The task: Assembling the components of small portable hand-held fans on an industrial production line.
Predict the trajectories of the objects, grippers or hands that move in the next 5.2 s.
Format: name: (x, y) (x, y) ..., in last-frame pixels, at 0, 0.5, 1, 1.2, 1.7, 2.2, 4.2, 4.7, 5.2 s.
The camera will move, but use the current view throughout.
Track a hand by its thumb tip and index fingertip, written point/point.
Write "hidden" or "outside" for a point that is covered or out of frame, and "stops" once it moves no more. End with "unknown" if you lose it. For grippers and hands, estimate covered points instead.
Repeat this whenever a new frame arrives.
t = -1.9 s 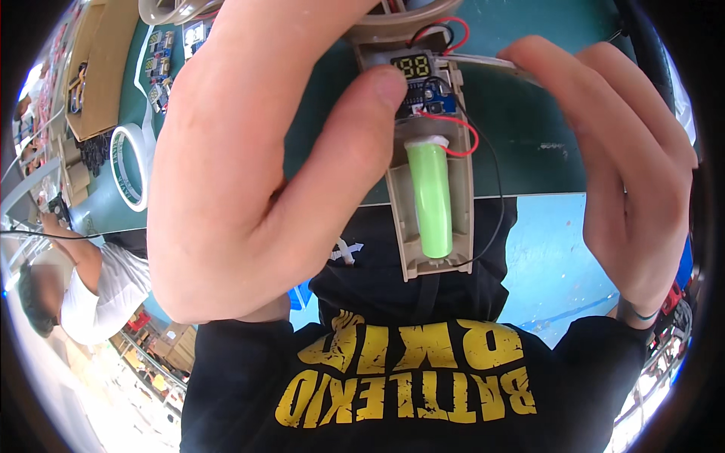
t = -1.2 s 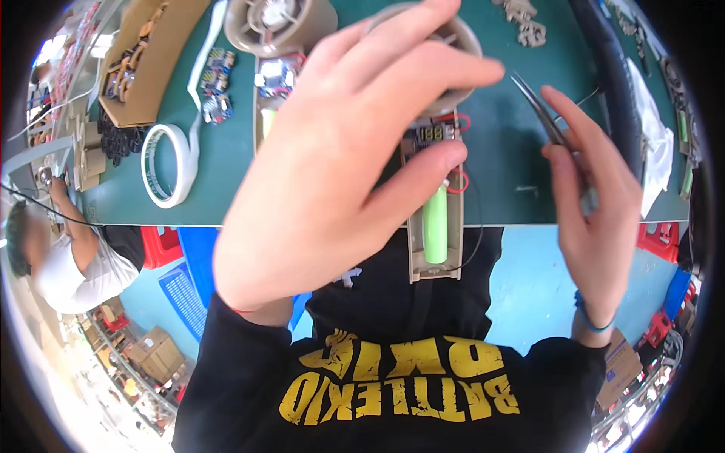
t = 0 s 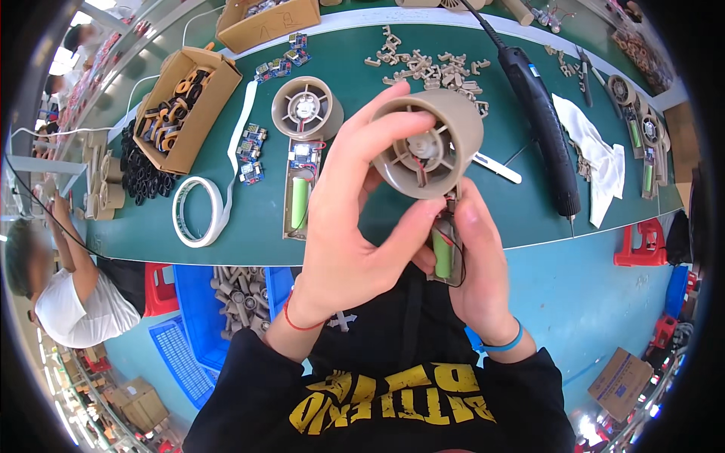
beige hand-held fan with green battery: (436, 185) (452, 207) (464, 215) (470, 222) (643, 255) (669, 292) (636, 362) (438, 217) (402, 207)
black electric screwdriver: (544, 125) (544, 125) (544, 125) (544, 125) (544, 125) (544, 125) (544, 125) (544, 125) (555, 116)
left hand: (426, 202)/(411, 108) (443, 239)/(392, 88) (462, 247)/(415, 101) (459, 245)/(419, 113) (496, 270)/(525, 141) (436, 211)/(451, 175) (426, 224)/(449, 205) (478, 283)/(388, 149) (406, 225)/(391, 159)
right hand: (471, 197)/(417, 181) (486, 216)/(413, 206) (480, 225)/(428, 222) (492, 217)/(435, 226) (612, 294)/(602, 238) unknown

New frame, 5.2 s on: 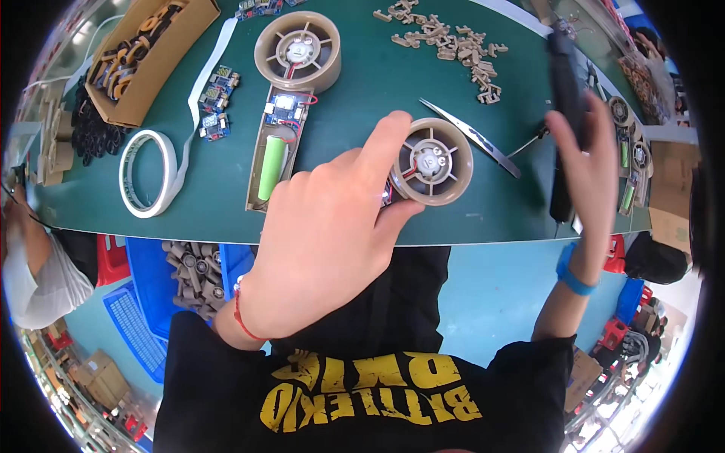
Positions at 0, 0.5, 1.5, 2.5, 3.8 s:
beige hand-held fan with green battery: (402, 185) (438, 179) hidden hidden hidden
black electric screwdriver: (569, 122) (638, 152) (603, 175) (641, 221) (639, 208)
left hand: (402, 206)/(399, 127) (406, 211)/(417, 131) unknown

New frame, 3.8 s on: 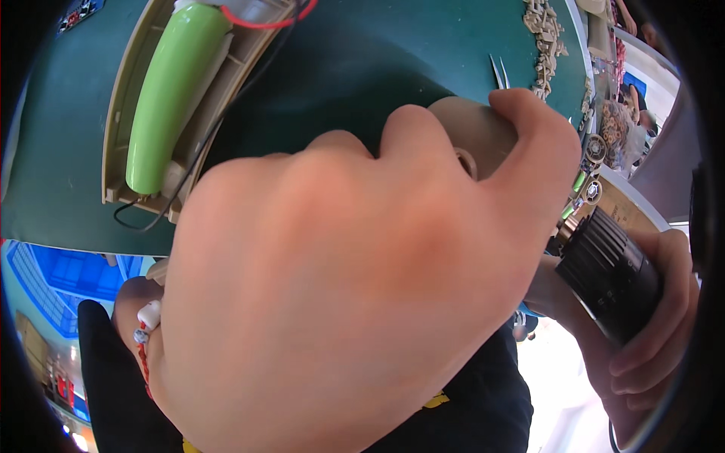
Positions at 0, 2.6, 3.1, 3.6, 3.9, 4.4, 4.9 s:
beige hand-held fan with green battery: hidden hidden (500, 218) hidden hidden hidden (591, 356)
black electric screwdriver: (617, 283) (611, 266) (595, 264) (580, 263) (584, 186) (608, 182) (614, 219)
right hand: (642, 352)/(648, 341) (647, 356)/(651, 355) unknown

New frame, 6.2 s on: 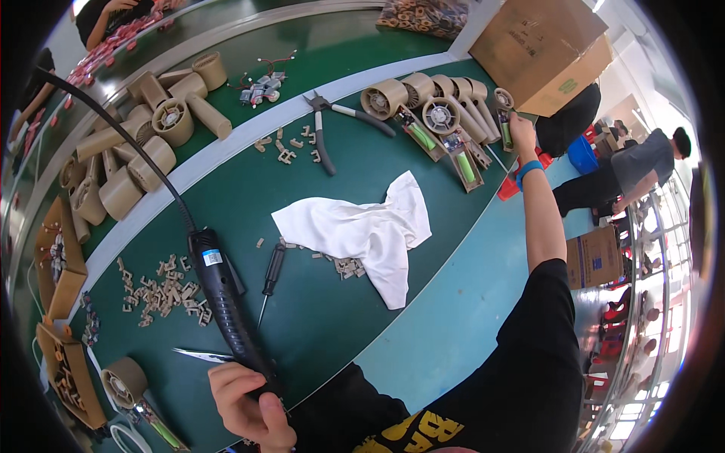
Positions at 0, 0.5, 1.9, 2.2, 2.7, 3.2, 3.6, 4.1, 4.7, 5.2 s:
beige hand-held fan with green battery: (453, 140) (459, 147) (181, 423) (186, 408) (187, 407) (189, 403) (139, 388) (162, 395) (136, 371) (147, 382)
black electric screwdriver: (228, 308) (237, 320) (232, 324) stops
left hand: (270, 394)/(252, 377) (266, 389)/(252, 372) (158, 400)/(130, 394) unknown
right hand: (512, 110)/(514, 119) (454, 138)/(457, 139) (222, 399)/(214, 372) (221, 398)/(210, 371) (219, 401)/(209, 375) (219, 400)/(207, 374) (165, 404)/(146, 377) (177, 395)/(155, 379) (176, 384)/(162, 360) (179, 392)/(160, 369)

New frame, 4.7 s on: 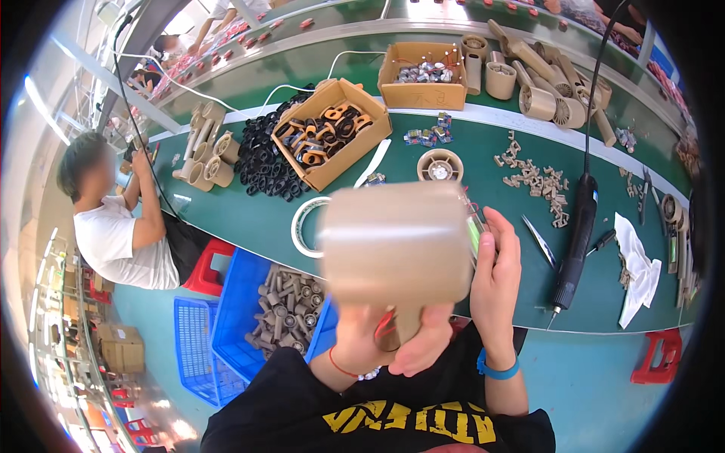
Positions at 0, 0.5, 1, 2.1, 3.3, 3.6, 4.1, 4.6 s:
beige hand-held fan with green battery: (393, 272) (371, 260) (345, 271) (412, 260) (457, 290) (462, 290) (476, 286) (481, 283)
beige hand-held fan with green battery: (458, 196) (458, 210) (452, 210) (454, 199) (439, 195) stops
beige cylindrical motor housing: hidden hidden hidden (416, 233) (488, 263) (494, 274) (500, 271) (503, 273)
left hand: (355, 270)/(421, 316) (369, 302)/(387, 320) (364, 305)/(376, 320) (432, 293)/(423, 254) (445, 312)/(445, 282) (448, 317)/(447, 285) (474, 304)/(467, 267) (481, 306)/(470, 274)
right hand: (490, 235)/(490, 213) (482, 242)/(489, 215) (478, 249)/(485, 221) (454, 253)/(466, 216) (477, 300)/(468, 290) (498, 294)/(476, 255) (522, 301)/(490, 252) (526, 299)/(495, 253)

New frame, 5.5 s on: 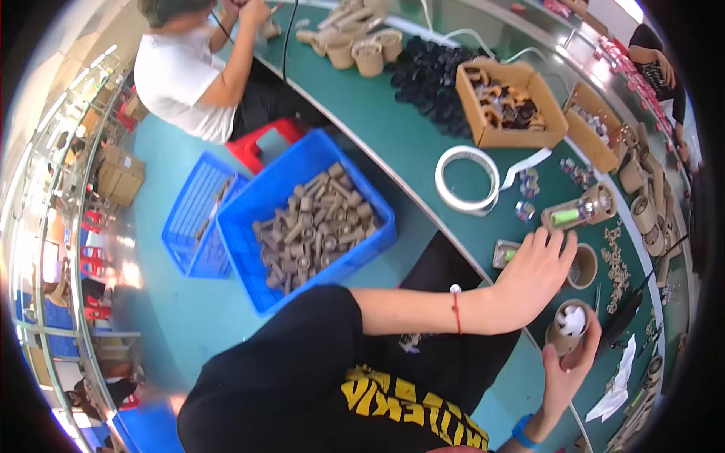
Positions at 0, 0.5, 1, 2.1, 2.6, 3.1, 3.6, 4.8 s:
beige cylindrical motor housing: (568, 326) (568, 342) (557, 333) (562, 333) (556, 327) (563, 315) stops
white plastic fan blade: (573, 320) (570, 342) (556, 332) (582, 342) (573, 358) (553, 364) (502, 234) (510, 288)
left hand: (550, 283)/(566, 236) (548, 362)/(580, 317) (546, 349)/(576, 311) (543, 352)/(573, 315) (540, 348)/(573, 305) (527, 382)/(565, 335) (489, 253)/(496, 216) (503, 295)/(520, 266)
right hand: (546, 350)/(587, 311) (555, 359)/(599, 329) (570, 351)/(575, 326) (574, 363)/(581, 332) (579, 366)/(575, 337) (545, 376)/(565, 343) (548, 353)/(577, 334) (555, 344)/(586, 325)

